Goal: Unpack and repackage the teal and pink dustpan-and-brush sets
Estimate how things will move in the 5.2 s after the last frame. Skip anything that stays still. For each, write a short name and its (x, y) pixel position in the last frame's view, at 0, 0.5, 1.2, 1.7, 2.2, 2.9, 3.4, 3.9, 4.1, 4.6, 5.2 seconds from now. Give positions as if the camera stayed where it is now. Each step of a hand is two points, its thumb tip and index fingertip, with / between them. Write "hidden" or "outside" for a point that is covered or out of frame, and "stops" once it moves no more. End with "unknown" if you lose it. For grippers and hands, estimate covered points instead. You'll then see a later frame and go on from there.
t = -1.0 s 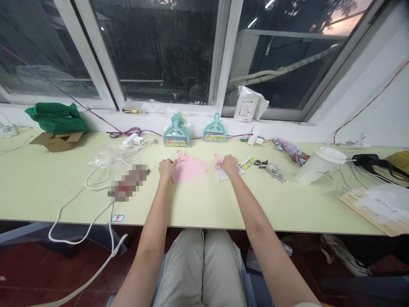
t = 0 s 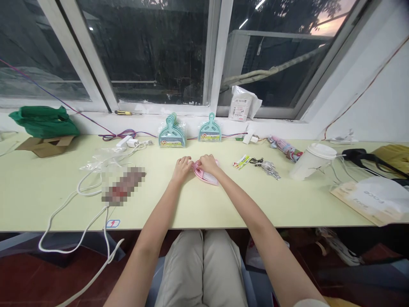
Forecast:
pink dustpan: (203, 172) (203, 171) (195, 161) (194, 159) (194, 158) (202, 157) (202, 158) (206, 165) (209, 165) (202, 165) (204, 163)
pink brush with white bristles: (206, 174) (206, 173) (195, 165) (192, 162) (195, 161) (202, 160) (203, 161) (207, 166) (210, 167) (203, 167) (205, 166)
yellow and white label card: (242, 162) (242, 162) (244, 160) (202, 163) (202, 162) (209, 160) (211, 161) (216, 165) (218, 165) (211, 165) (213, 163)
clear plastic bag: (102, 160) (102, 160) (102, 160) (102, 160) (102, 160) (102, 160) (121, 153) (161, 159) (174, 161) (181, 156) (183, 155)
left hand: (189, 167)/(193, 164) (190, 169)/(192, 170) (191, 162)/(190, 159) (194, 160)/(193, 156) (198, 166)/(193, 155) (117, 160)/(108, 152) (130, 157)/(133, 158) unknown
right hand: (198, 167)/(200, 167) (198, 169)/(200, 168) (239, 164)/(240, 160) (198, 165)/(198, 161) (203, 164)/(208, 158) (211, 165)/(212, 161) (211, 164)/(213, 161) (217, 167)/(217, 164) (219, 168)/(219, 164) (211, 168)/(212, 164) (213, 167)/(214, 162)

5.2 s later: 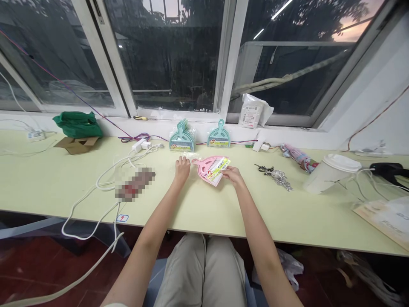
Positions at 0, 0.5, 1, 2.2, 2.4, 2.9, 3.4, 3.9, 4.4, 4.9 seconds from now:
pink dustpan: (210, 168) (209, 163) (210, 158) (213, 158) (214, 158) (213, 158) (215, 158) (213, 157) (216, 156) (210, 157)
pink brush with white bristles: (211, 171) (210, 165) (211, 160) (213, 161) (214, 162) (214, 160) (216, 161) (214, 160) (216, 159) (211, 159)
yellow and white label card: (219, 168) (217, 163) (219, 159) (225, 162) (223, 164) (221, 164) (222, 166) (220, 165) (221, 161) (216, 162)
clear plastic bag: (189, 159) (189, 158) (199, 155) (212, 160) (213, 161) (211, 161) (214, 162) (213, 161) (216, 160) (212, 163)
left hand: (186, 164)/(188, 165) (193, 159)/(184, 152) (202, 163)/(200, 156) (218, 171)/(201, 157) (216, 172)/(196, 159) (215, 169)/(194, 158) (216, 172)/(198, 157) (212, 170)/(196, 157) (207, 163)/(199, 158) (206, 165)/(206, 161)
right hand: (219, 172)/(221, 168) (217, 168)/(220, 165) (218, 166)/(222, 162) (219, 166)/(228, 163) (219, 165)/(228, 162) (218, 165)/(228, 161) (228, 162)/(229, 162) (224, 161)/(225, 160) (222, 164)/(226, 161) (218, 163)/(220, 163)

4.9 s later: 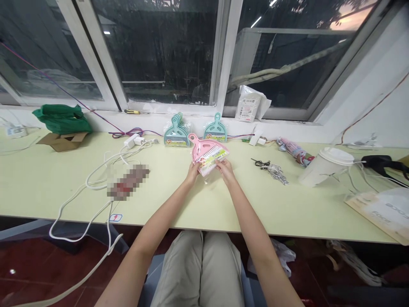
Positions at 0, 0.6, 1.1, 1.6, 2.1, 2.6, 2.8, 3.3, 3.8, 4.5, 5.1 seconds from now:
pink dustpan: (206, 153) (194, 156) (198, 162) stops
pink brush with white bristles: (207, 154) (195, 158) (199, 164) stops
yellow and white label card: (212, 158) (196, 161) (200, 169) stops
clear plastic bag: (208, 159) (196, 162) (200, 167) stops
left hand: (202, 161)/(202, 156) (186, 158)/(189, 157) (190, 163)/(194, 163) (192, 164)/(196, 164) (192, 167)/(197, 165) (192, 167)/(196, 165) (189, 166)/(193, 162) (188, 163)/(194, 163) (191, 169)/(195, 166) stops
right hand: (214, 158)/(216, 158) (216, 167)/(209, 160) (211, 171)/(209, 166) (205, 172)/(203, 170) (200, 173)/(202, 169) (199, 173)/(201, 169) (212, 169)/(206, 163) (214, 168)/(210, 167) (210, 172)/(208, 167) (214, 166)/(212, 167) (209, 173)/(207, 167)

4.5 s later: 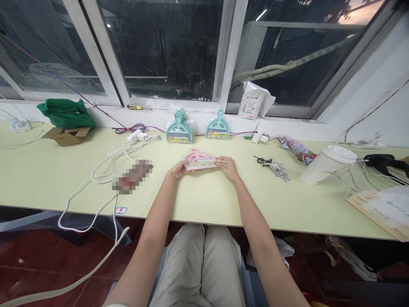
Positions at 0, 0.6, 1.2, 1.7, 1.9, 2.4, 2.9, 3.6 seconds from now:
pink dustpan: (199, 159) (199, 159) (202, 159) (204, 159) (208, 157) (210, 156) stops
pink brush with white bristles: (200, 161) (200, 161) (203, 161) (205, 161) (208, 159) stops
yellow and white label card: (201, 163) (201, 163) (203, 162) (206, 165) stops
clear plastic bag: (200, 162) (200, 163) (203, 161) (205, 161) (208, 160) (210, 157) stops
left hand: (190, 164)/(195, 161) (191, 164)/(195, 161) (191, 161)/(196, 160) (197, 167)/(197, 158) (199, 161)/(199, 155) (199, 164)/(199, 158) stops
right hand: (217, 163)/(215, 164) (211, 169)/(210, 163) (221, 158)/(222, 160) (220, 163)/(221, 159) (222, 162)/(221, 158) (217, 163)/(222, 152) stops

